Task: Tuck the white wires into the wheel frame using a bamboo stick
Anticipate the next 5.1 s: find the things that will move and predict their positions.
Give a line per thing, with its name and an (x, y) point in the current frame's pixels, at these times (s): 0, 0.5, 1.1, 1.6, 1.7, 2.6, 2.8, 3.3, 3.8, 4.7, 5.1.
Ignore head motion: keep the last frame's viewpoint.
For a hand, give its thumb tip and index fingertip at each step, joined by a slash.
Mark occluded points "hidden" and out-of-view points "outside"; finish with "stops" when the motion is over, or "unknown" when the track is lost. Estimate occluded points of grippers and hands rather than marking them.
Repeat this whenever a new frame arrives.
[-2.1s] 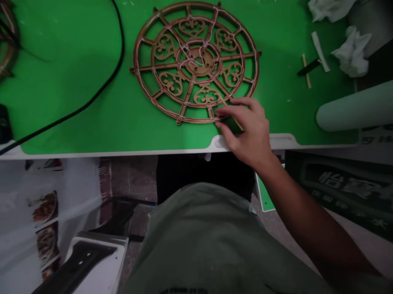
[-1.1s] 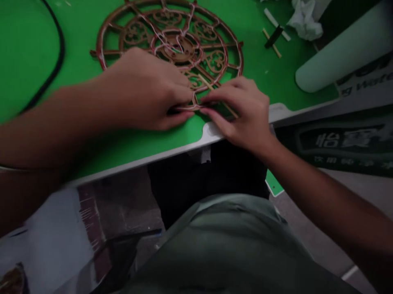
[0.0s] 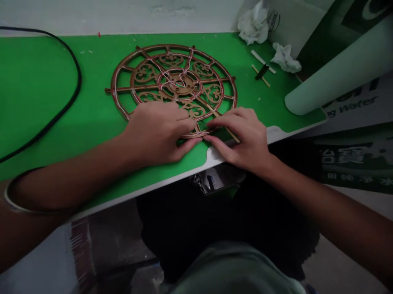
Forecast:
thin bamboo stick: (222, 123) (223, 122) (228, 114) (226, 93) (225, 98) (222, 101) (224, 104) (226, 106) (223, 108) (224, 110) (220, 100)
left hand: (197, 138)/(185, 135) (197, 137)/(186, 133) (197, 137)/(182, 138) (188, 137)/(182, 145) (188, 138)/(182, 148) (187, 139)/(181, 144) (185, 137)/(179, 146) (188, 144)/(185, 144) (192, 139)/(186, 144) (186, 134)/(180, 144) (191, 152)/(176, 150)
right hand: (205, 136)/(205, 129) (207, 135)/(206, 131) (214, 118)/(201, 114) (221, 97)/(205, 109) (214, 104)/(202, 116) (199, 109)/(202, 119) (202, 112)/(204, 130) (203, 116)/(206, 129) (207, 115)/(205, 128) (201, 120)/(203, 129) (199, 110)/(200, 119)

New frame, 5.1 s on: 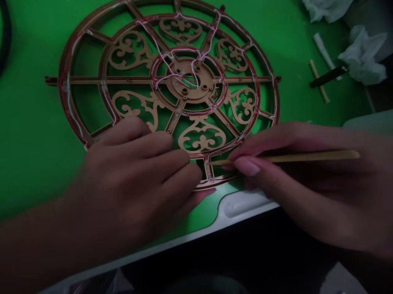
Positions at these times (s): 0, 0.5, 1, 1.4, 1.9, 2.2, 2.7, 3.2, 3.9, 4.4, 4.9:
thin bamboo stick: (285, 158) (276, 157) (268, 160) (273, 153) (265, 140) (264, 138) (266, 143) (260, 145) (263, 153) (261, 147) (263, 152)
left hand: (199, 206)/(176, 194) (180, 172)/(180, 192) (177, 172)/(180, 192) (188, 174)/(185, 189) (200, 179)/(183, 189) (188, 175)/(176, 195) (190, 176)/(179, 194) (202, 193)/(179, 191) (203, 178)/(181, 191) (196, 178)/(184, 189) (212, 187)/(187, 186)
right hand: (232, 161)/(228, 173) (223, 160)/(219, 174) (214, 162)/(216, 171) (228, 149)/(214, 166) (211, 137)/(220, 166) (212, 139)/(228, 164) (213, 136)/(215, 163) (218, 142)/(222, 172) (214, 148)/(212, 170) (211, 154)/(219, 175) (209, 155)/(209, 172)

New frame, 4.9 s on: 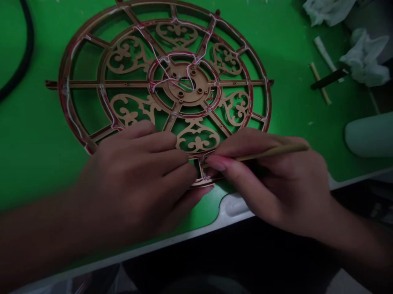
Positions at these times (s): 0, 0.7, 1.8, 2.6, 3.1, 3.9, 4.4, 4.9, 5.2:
thin bamboo stick: (258, 154) (257, 153) (260, 178) (256, 145) (233, 178) (256, 131) (251, 136) (242, 146) (234, 151)
left hand: (208, 189)/(184, 188) (205, 183)/(179, 191) (205, 180)/(178, 187) (209, 180)/(181, 189) (211, 183)/(181, 190) (196, 177)/(176, 193) (200, 177)/(173, 193) (205, 179)/(179, 188) (208, 181)/(182, 187)
right hand: (203, 158)/(205, 174) (204, 154)/(209, 181) (204, 168)/(197, 178) (201, 157)/(216, 178) (195, 166)/(190, 181) (205, 142)/(220, 174) (199, 143)/(214, 176) (189, 156)/(206, 177) (187, 155)/(203, 179)

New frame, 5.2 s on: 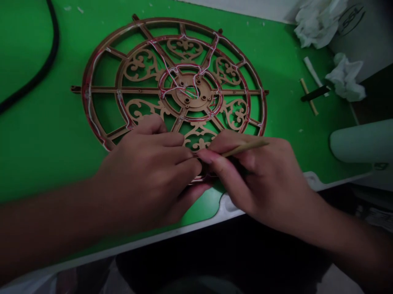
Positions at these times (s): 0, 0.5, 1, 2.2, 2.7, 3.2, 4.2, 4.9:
thin bamboo stick: (235, 151) (242, 134) (242, 136) (241, 131) (236, 135) (229, 139) (242, 142) (229, 169)
left hand: (212, 177)/(186, 183) (204, 175)/(180, 185) (201, 175)/(179, 184) (196, 173)/(180, 185) (199, 174)/(184, 182) (203, 176)/(183, 182) (195, 174)/(184, 184) (203, 179)/(181, 185)
right hand: (194, 153)/(207, 175) (202, 140)/(212, 162) (198, 142)/(216, 170) (201, 136)/(222, 164) (197, 143)/(217, 168) (192, 147)/(213, 170) (200, 148)/(221, 176) (198, 162)/(202, 182)

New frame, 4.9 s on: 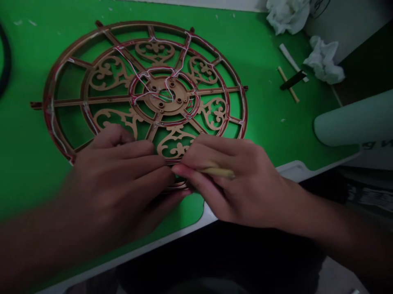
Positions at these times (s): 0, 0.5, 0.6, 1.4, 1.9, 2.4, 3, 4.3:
thin bamboo stick: (209, 171) (214, 142) (214, 141) (215, 142) (205, 157) (213, 147) (204, 165) (216, 147)
left hand: (185, 186)/(164, 194) (182, 185)/(167, 191) (183, 185)/(168, 189) (183, 184)/(167, 194) (183, 188)/(162, 192) (173, 180)/(165, 194) (184, 186)/(162, 196) (178, 181)/(162, 194)
right hand: (174, 170)/(183, 189) (177, 147)/(195, 176) (175, 148)/(193, 176) (173, 152)/(193, 177) (166, 160)/(181, 186) (173, 154)/(194, 182) (172, 164)/(185, 190) (173, 154)/(194, 183)

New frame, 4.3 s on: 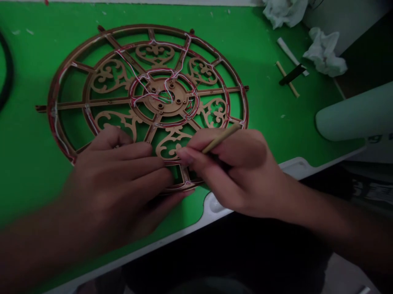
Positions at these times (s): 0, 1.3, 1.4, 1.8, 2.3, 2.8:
thin bamboo stick: (212, 145) (219, 137) (221, 138) (219, 142) (209, 153) (214, 151)
left hand: (177, 179)/(162, 193) (180, 202)/(163, 187) (178, 206)/(162, 188) (166, 180)/(156, 199) (162, 182)/(158, 196) (163, 179)/(159, 193)
right hand: (170, 153)/(192, 181) (168, 148)/(192, 181) (156, 157)/(194, 186) (160, 160)/(192, 187) (166, 161)/(183, 188) (166, 165)/(193, 193)

